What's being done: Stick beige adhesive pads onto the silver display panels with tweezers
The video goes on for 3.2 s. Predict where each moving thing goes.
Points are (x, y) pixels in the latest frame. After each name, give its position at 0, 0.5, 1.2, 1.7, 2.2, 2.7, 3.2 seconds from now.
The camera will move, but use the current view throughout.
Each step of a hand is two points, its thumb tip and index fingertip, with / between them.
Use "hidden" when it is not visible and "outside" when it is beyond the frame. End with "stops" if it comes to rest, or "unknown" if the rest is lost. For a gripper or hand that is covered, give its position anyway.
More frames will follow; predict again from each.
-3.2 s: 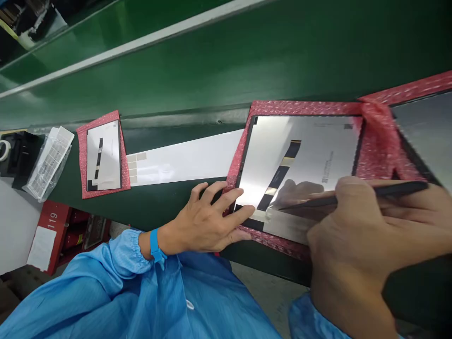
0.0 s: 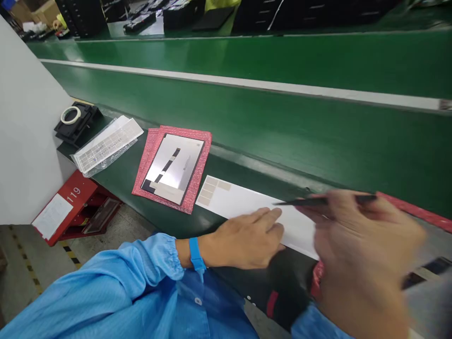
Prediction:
black tweezers: (325, 201) (269, 179) (273, 179) (271, 178) (272, 179) (268, 178) (288, 179)
beige adhesive pad: hidden hidden (233, 187) (233, 187) (233, 187) (229, 188) (244, 190)
left hand: (278, 243)/(271, 223) (228, 207)/(229, 205) (232, 206)/(234, 201) (232, 204)/(234, 200) (233, 206)/(234, 202) (232, 207)/(226, 209) (230, 208)/(227, 201)
right hand: (307, 189)/(318, 194) (265, 173)/(275, 179) (264, 177)/(274, 179) (264, 175)/(272, 179) (263, 177)/(273, 179) (260, 176)/(263, 181) (281, 168)/(291, 177)

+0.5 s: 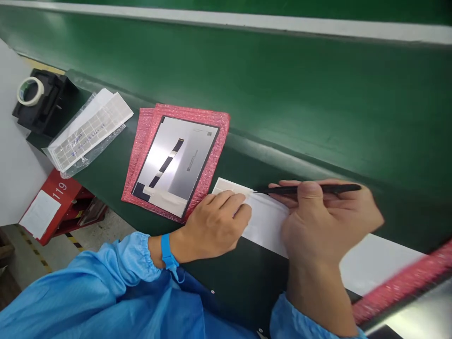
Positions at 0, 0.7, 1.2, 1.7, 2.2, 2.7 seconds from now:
black tweezers: (307, 189) (314, 191) (312, 190) (312, 190) (309, 191) (348, 200)
beige adhesive pad: hidden (249, 193) (249, 193) (249, 193) (244, 194) (266, 202)
right hand: (304, 184)/(314, 187) (301, 187)/(314, 190) (301, 185)/(311, 190) (298, 187)/(312, 189) (297, 188)/(300, 195) (345, 185)/(347, 191)

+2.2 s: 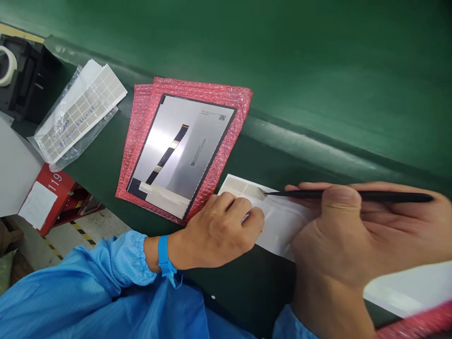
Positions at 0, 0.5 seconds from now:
black tweezers: (347, 196) (408, 212)
beige adhesive pad: (254, 192) (283, 204)
left hand: (255, 223)/(244, 223) (250, 220)/(246, 208)
right hand: (330, 191)/(331, 198) (416, 195)/(403, 197)

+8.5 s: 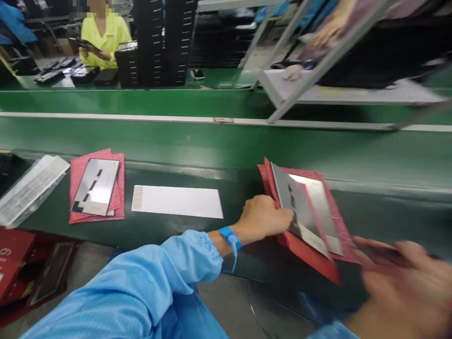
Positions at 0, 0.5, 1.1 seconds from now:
silver display panel on pink bubble wrap: (300, 213) (193, 223) (175, 208)
left hand: (286, 217)/(282, 222) (184, 231)/(179, 239) (150, 235)/(150, 223)

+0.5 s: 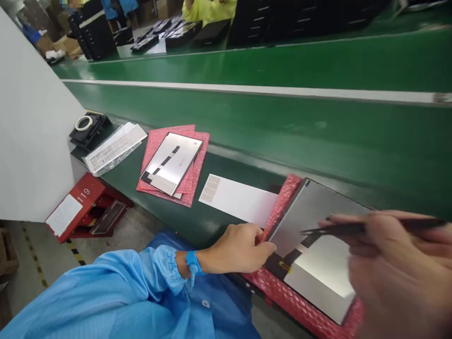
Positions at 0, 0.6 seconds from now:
silver display panel on pink bubble wrap: (318, 250) (281, 213)
left hand: (276, 246)/(260, 252) (215, 228)/(217, 214)

